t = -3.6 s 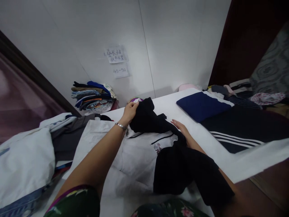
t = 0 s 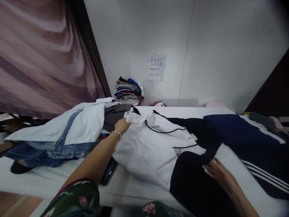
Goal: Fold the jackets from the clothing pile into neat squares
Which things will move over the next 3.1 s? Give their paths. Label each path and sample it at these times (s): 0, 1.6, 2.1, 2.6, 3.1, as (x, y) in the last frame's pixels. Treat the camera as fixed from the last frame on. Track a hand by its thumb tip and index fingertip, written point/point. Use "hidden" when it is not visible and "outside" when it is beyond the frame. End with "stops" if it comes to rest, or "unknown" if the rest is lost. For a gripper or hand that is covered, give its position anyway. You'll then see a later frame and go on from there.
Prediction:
white hoodie with black sleeves and hood: (158, 151) (167, 149) (166, 155) (166, 146) (158, 146)
left hand: (132, 123)/(128, 122) (141, 115)/(140, 117) (165, 129)/(163, 127) (152, 99)/(151, 100) (147, 119)/(145, 122)
right hand: (211, 161)/(213, 155) (209, 143)/(214, 135) (209, 144)/(214, 135) (203, 105)/(208, 93) (191, 125)/(193, 120)

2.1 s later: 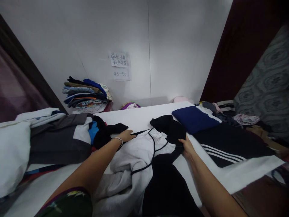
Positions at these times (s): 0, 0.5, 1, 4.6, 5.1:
white hoodie with black sleeves and hood: (141, 166) (137, 158) (130, 158) (145, 157) (149, 150)
left hand: (136, 135)/(134, 134) (112, 105)/(112, 106) (112, 130)/(111, 134) unknown
right hand: (178, 140)/(181, 129) (167, 104)/(170, 92) (161, 126)/(163, 119) (154, 136)/(154, 128) (162, 110)/(161, 113)

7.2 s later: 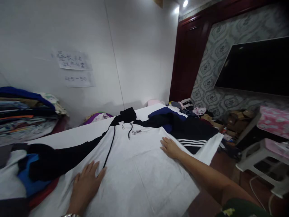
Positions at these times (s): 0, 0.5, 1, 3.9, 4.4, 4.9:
white hoodie with black sleeves and hood: (133, 166) (136, 169) (130, 181) hidden (137, 164) (141, 174)
left hand: (101, 170)/(100, 164) (103, 168)/(100, 162) (72, 209)/(63, 203) unknown
right hand: (161, 147)/(160, 141) (177, 156)/(175, 149) (189, 160)/(188, 152) (176, 132)/(177, 122) unknown

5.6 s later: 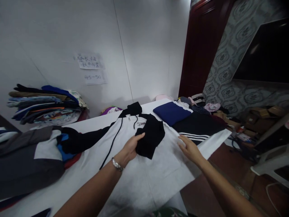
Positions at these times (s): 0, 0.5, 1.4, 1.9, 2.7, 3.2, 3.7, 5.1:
white hoodie with black sleeves and hood: (138, 162) (139, 159) (125, 166) (126, 169) (133, 161) (133, 159) (132, 158) (126, 164)
left hand: (146, 134)/(148, 135) (135, 95)/(137, 96) (92, 109)/(92, 109) (96, 118)/(91, 118) (133, 130)/(132, 129) (131, 128)/(131, 132) (129, 133)/(128, 136) (91, 114)/(103, 114)
right hand: (179, 144)/(176, 138) (180, 146)/(178, 138) (149, 159)/(145, 149) (145, 171)/(142, 159) (150, 187)/(145, 186) (141, 157)/(139, 148) (136, 151)/(138, 141) (135, 137)/(137, 131)

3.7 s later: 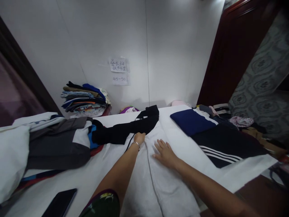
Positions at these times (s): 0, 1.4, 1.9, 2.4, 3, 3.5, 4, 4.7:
white hoodie with black sleeves and hood: (147, 160) (143, 165) (145, 162) (146, 164) (147, 162) (144, 160) (145, 158) (145, 162)
left hand: (146, 134)/(145, 137) (122, 111)/(130, 113) (162, 190)/(177, 182) (152, 147)/(149, 145) (146, 132)/(154, 136) (142, 137)/(146, 137) (148, 138)/(150, 139) (148, 139)/(150, 140)
right hand: (153, 154)/(154, 144) (152, 139)/(153, 133) unknown

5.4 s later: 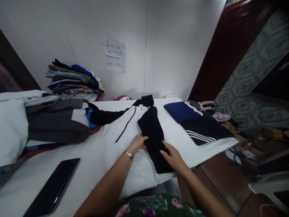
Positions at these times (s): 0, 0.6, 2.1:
white hoodie with black sleeves and hood: (135, 139) (137, 143) (139, 133)
left hand: (149, 137)/(147, 134) (144, 132)/(140, 133) (149, 109)/(146, 109)
right hand: (162, 151)/(161, 141) (165, 153)/(162, 148) (150, 155)/(146, 150)

